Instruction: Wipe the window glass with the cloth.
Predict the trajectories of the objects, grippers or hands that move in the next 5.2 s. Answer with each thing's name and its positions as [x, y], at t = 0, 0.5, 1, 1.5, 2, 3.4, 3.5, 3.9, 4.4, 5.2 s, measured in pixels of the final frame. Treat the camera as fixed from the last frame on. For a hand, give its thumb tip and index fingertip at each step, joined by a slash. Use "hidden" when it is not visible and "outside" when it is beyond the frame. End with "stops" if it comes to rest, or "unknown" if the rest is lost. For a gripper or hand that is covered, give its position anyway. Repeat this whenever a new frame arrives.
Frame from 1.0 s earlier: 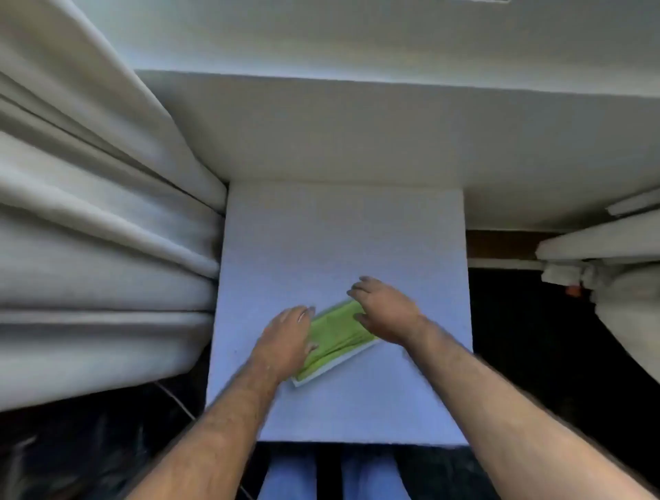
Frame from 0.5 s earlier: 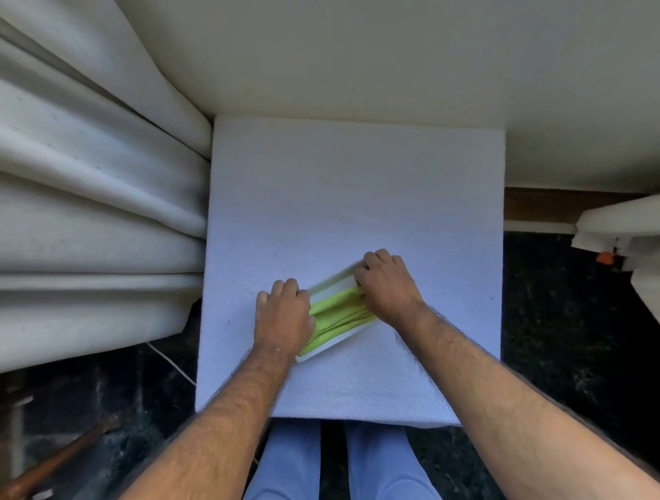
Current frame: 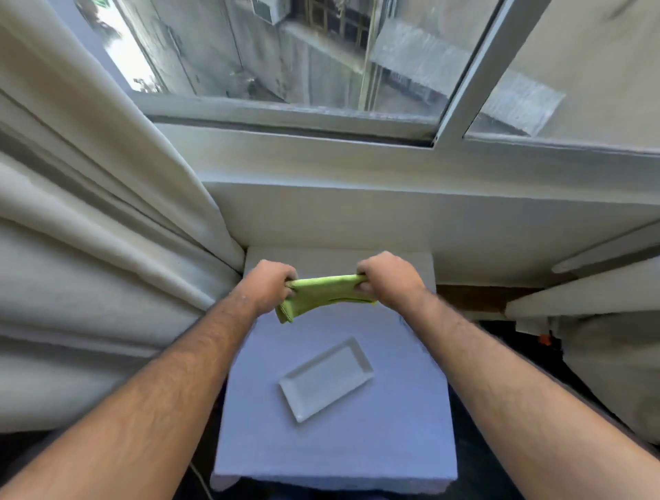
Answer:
green folded cloth: [325, 293] outside hidden hidden hidden hidden hidden hidden hidden hidden
left hand: [289, 294]/[294, 287] outside unknown
right hand: [361, 285]/[362, 279] outside unknown

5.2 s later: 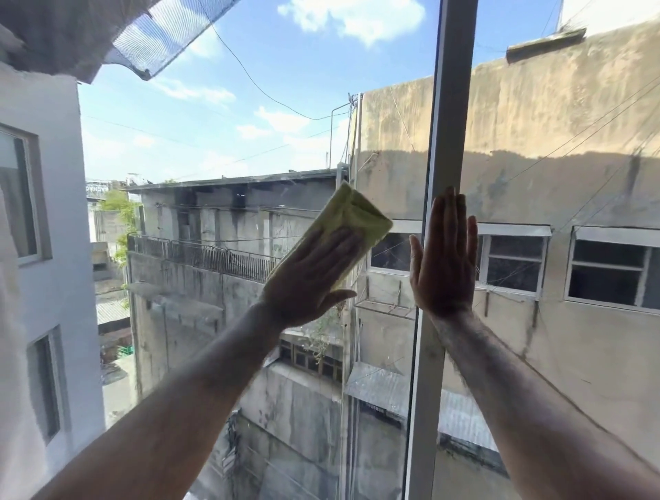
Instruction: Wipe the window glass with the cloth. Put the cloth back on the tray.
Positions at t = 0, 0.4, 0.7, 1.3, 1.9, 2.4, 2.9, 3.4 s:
green folded cloth: [332, 237] [259, 190] [298, 270] [325, 201] [331, 237] [343, 201] [303, 331] outside
left hand: [354, 285]/[353, 238] [305, 214]/[276, 177] [312, 315]/[315, 271] [348, 230]/[339, 197] [323, 199]/[327, 184] [302, 187]/[284, 169] [236, 319]/[249, 322] outside
right hand: [422, 232]/[450, 198] [422, 233]/[450, 198] [422, 233]/[449, 199] [423, 232]/[451, 198] [421, 233]/[452, 197] [364, 229]/[388, 202] [341, 319]/[349, 308] outside

